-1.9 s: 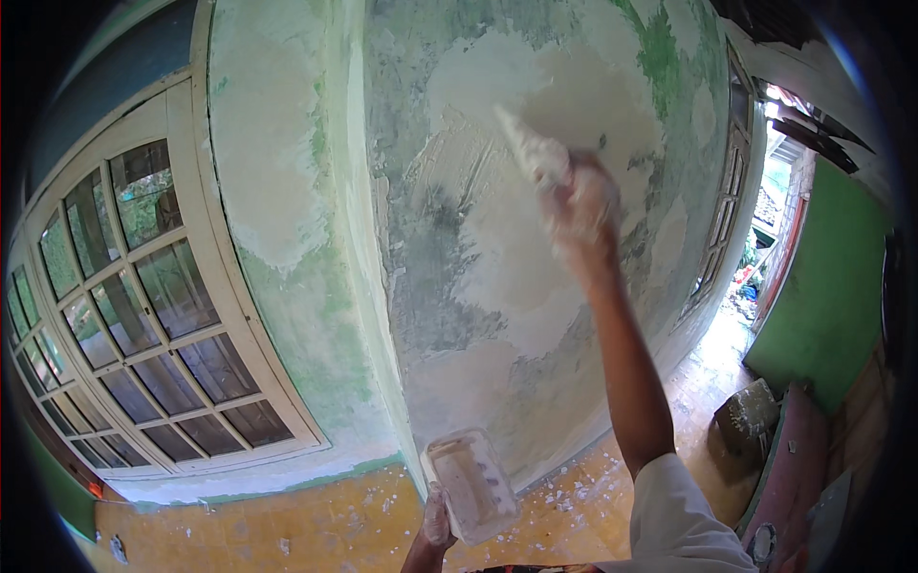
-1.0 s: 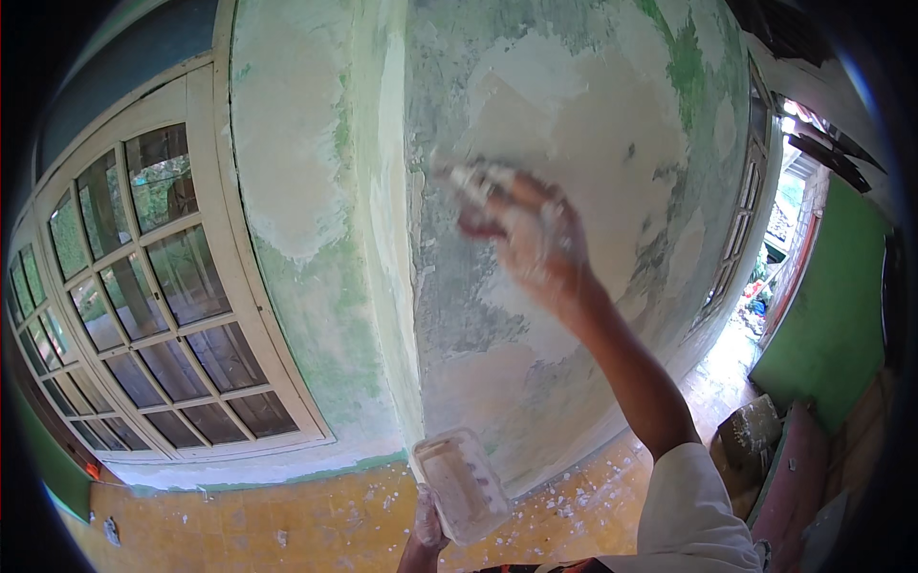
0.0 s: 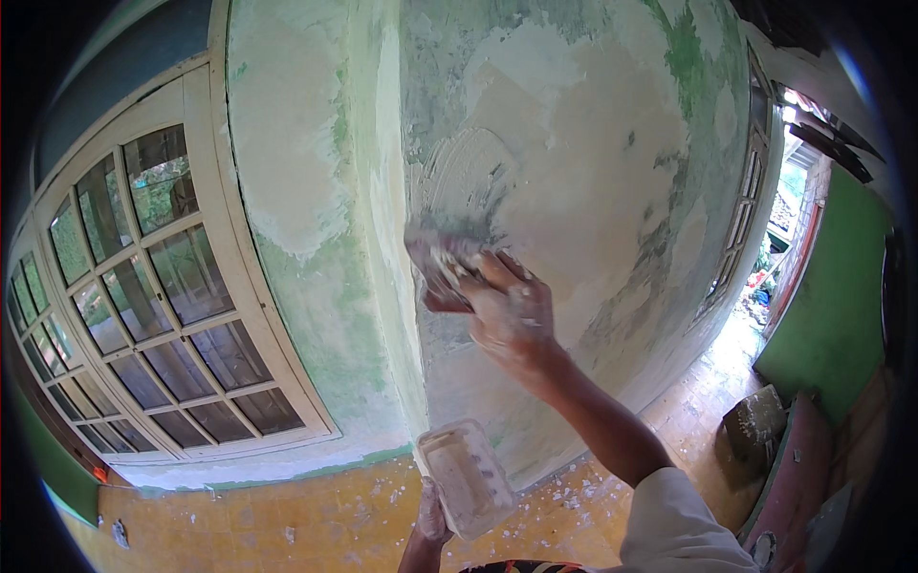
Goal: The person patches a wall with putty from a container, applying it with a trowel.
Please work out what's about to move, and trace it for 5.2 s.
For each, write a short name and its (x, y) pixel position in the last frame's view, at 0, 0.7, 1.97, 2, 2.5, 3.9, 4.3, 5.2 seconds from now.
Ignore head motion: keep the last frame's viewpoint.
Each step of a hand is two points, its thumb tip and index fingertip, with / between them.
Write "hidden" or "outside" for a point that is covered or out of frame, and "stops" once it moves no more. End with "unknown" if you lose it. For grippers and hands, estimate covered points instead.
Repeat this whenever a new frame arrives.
clear plastic putty container: (466, 477) (472, 477) (454, 490) (453, 490) (444, 485) (455, 489) (449, 489) (435, 490)
putty-covered red trowel: (446, 268) (451, 269) (449, 235) (463, 198) (449, 208) (496, 253) (448, 216) (490, 114)
left hand: (423, 481)/(463, 455) (428, 480)/(468, 452) (411, 496)/(451, 466) (409, 496)/(449, 467) (400, 492)/(440, 463) (412, 496)/(451, 463) unknown
right hand: (476, 291)/(458, 273) (495, 270)/(479, 246) (484, 259)/(455, 236) (490, 220)/(459, 198) (485, 182)/(467, 172) (518, 272)/(507, 253) (496, 240)/(489, 223) (519, 147)/(501, 122)

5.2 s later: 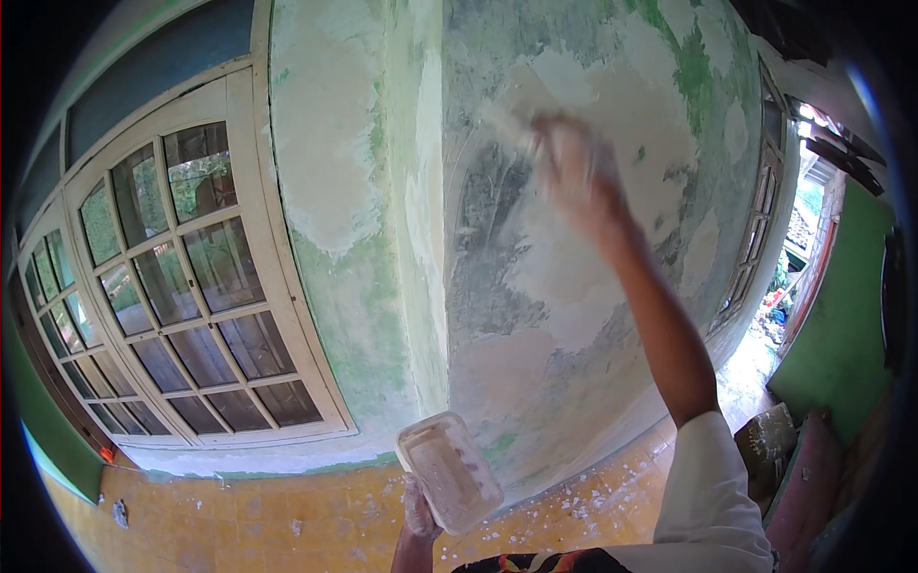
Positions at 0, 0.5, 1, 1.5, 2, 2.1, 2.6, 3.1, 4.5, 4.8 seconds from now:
clear plastic putty container: (450, 471) (462, 473) (471, 475) (508, 480) (514, 481) (516, 483) (497, 491) (439, 493) (334, 484) (340, 487)
putty-covered red trowel: (515, 130) (409, 240) (433, 233) (524, 194) (561, 406) (568, 426) (548, 442) (493, 460) (381, 481) (360, 487)
left hand: (404, 478)/(445, 449) (418, 479)/(458, 449) (428, 486)/(459, 452) (471, 492)/(493, 459) (477, 500)/(497, 467) (482, 499)/(499, 470) (474, 504)/(482, 481) (412, 506)/(426, 482) (306, 482)/(344, 464) (322, 483)/(342, 469)
right hand: (539, 159)/(525, 138) (450, 231)/(415, 208) (450, 250)/(430, 216) (513, 226)/(525, 179) (566, 406)/(557, 397) (578, 417)/(567, 412) (559, 449)/(554, 437) (500, 469)/(495, 454) (394, 496)/(385, 480) (380, 507)/(373, 487)

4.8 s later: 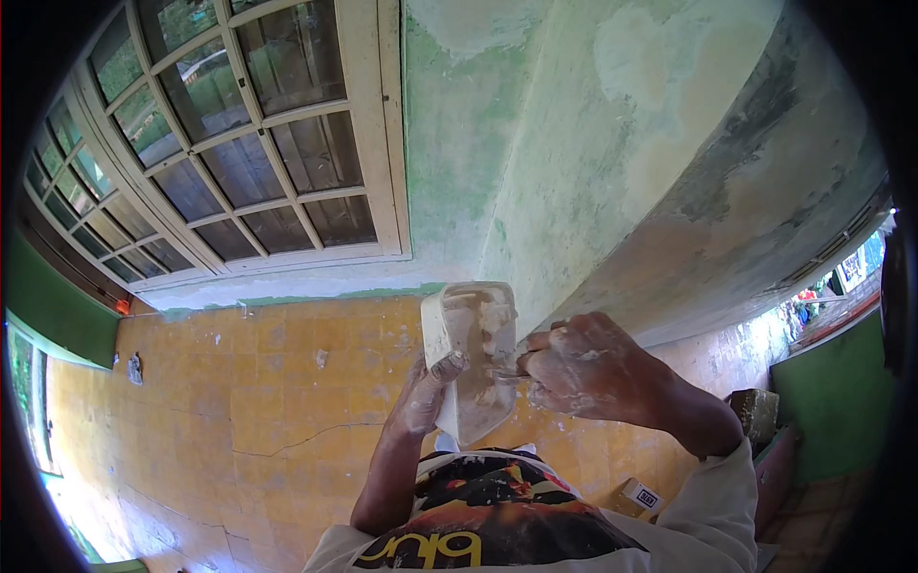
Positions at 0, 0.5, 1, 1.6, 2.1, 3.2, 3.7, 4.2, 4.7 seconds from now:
clear plastic putty container: (470, 358) (463, 342) (477, 338) (523, 335) (554, 322) (570, 294) (565, 293) (563, 298) (554, 303)
putty-covered red trowel: (516, 367) (492, 375) (547, 389) (665, 320) (689, 316) (803, 124) (811, 132) (751, 117) (800, 97)
left hand: (459, 358)/(463, 328) (456, 345)/(462, 323) (448, 347)/(476, 320) (489, 329)/(517, 310) (527, 309)/(545, 289) (550, 283)/(563, 270) (543, 285)/(559, 271) (539, 285)/(556, 273) (530, 292)/(549, 279)
right hand: (543, 398)/(534, 369) (510, 390)/(499, 362) (566, 385)/(554, 369) (692, 332)/(665, 292) (714, 338)/(684, 284) (795, 166)/(800, 137) (804, 165)/(812, 136) (752, 147)/(755, 123) (799, 128)/(795, 109)

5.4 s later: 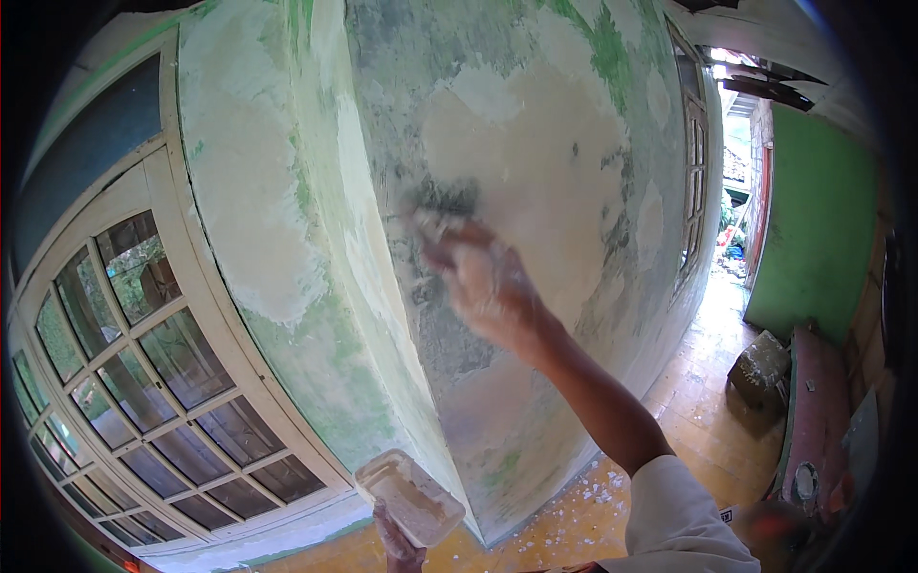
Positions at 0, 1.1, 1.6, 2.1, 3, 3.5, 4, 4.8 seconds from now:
putty-covered red trowel: (433, 236) (456, 116) (473, 80) (511, 54) (486, 81) (527, 58) (516, 78) (515, 75)
right hand: (459, 255)/(447, 238) (457, 138)/(450, 113) (462, 99)/(461, 85) (507, 69)/(505, 65) (494, 93)/(484, 85) (537, 80)/(532, 63) (534, 92)/(525, 82) (524, 97)/(514, 77)

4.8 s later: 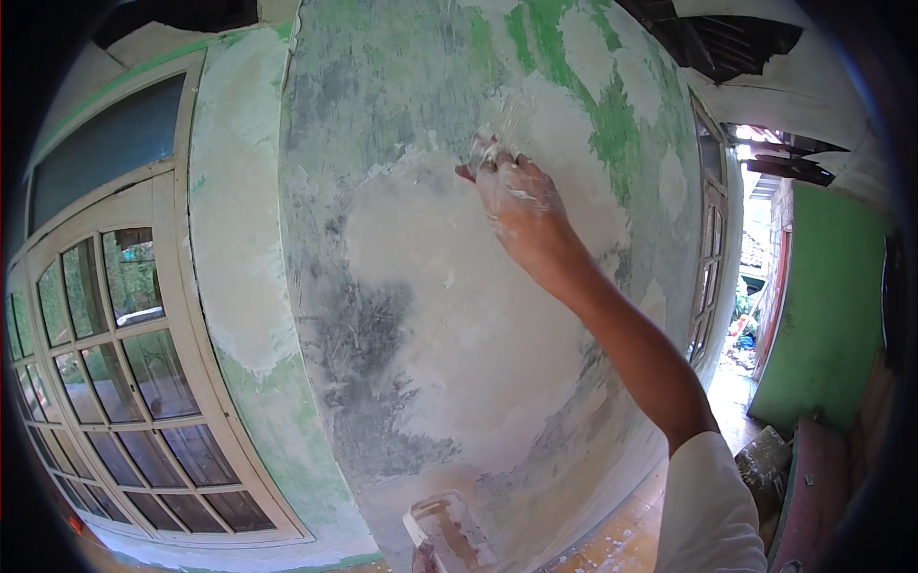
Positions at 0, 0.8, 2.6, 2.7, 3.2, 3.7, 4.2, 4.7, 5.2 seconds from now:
clear plastic putty container: hidden (448, 544) outside outside outside outside outside outside outside
putty-covered red trowel: (485, 158) (545, 95) outside outside outside outside outside outside outside
right hand: (493, 184)/(484, 159) (549, 111)/(555, 107) outside outside outside outside outside outside outside

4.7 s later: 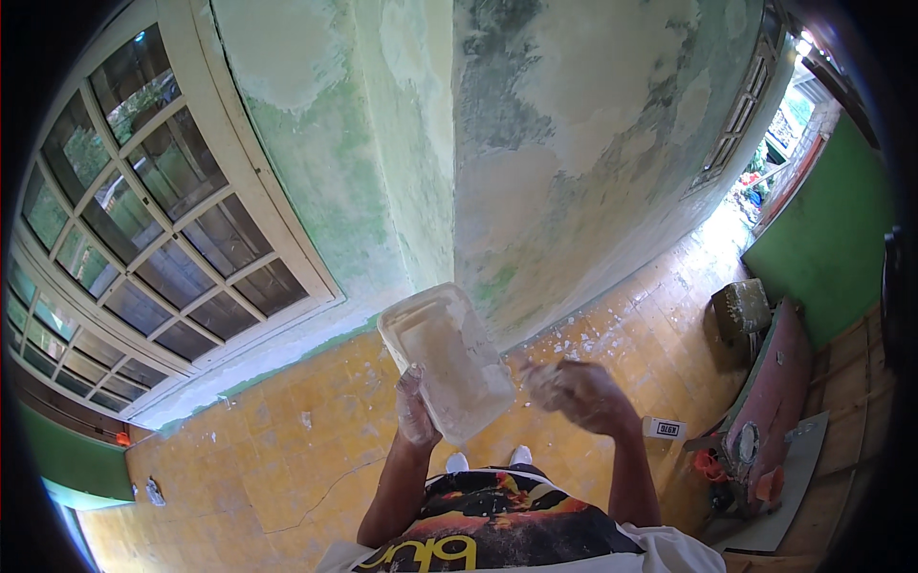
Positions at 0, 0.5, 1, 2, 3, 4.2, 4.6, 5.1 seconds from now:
clear plastic putty container: (446, 362) (431, 365) (436, 382) (411, 364) (389, 364) (340, 358) (328, 354) (275, 317)
putty-covered red trowel: (539, 378) (501, 367) (489, 347) (484, 381) (471, 386) (436, 365) (412, 360) (367, 306)
left hand: (410, 371)/(442, 340) (419, 393)/(422, 348) (441, 413)/(433, 360) (369, 366)/(409, 337) (338, 363)/(374, 335) (291, 365)/(324, 331) (287, 362)/(319, 337) (241, 325)/(265, 304)
right hand: (546, 394)/(547, 394) (509, 374)/(507, 370) (493, 357)/(491, 346) (516, 387)/(506, 370) (483, 362)/(465, 361) (450, 340)/(443, 328) (420, 346)/(414, 331) (373, 290)/(372, 283)

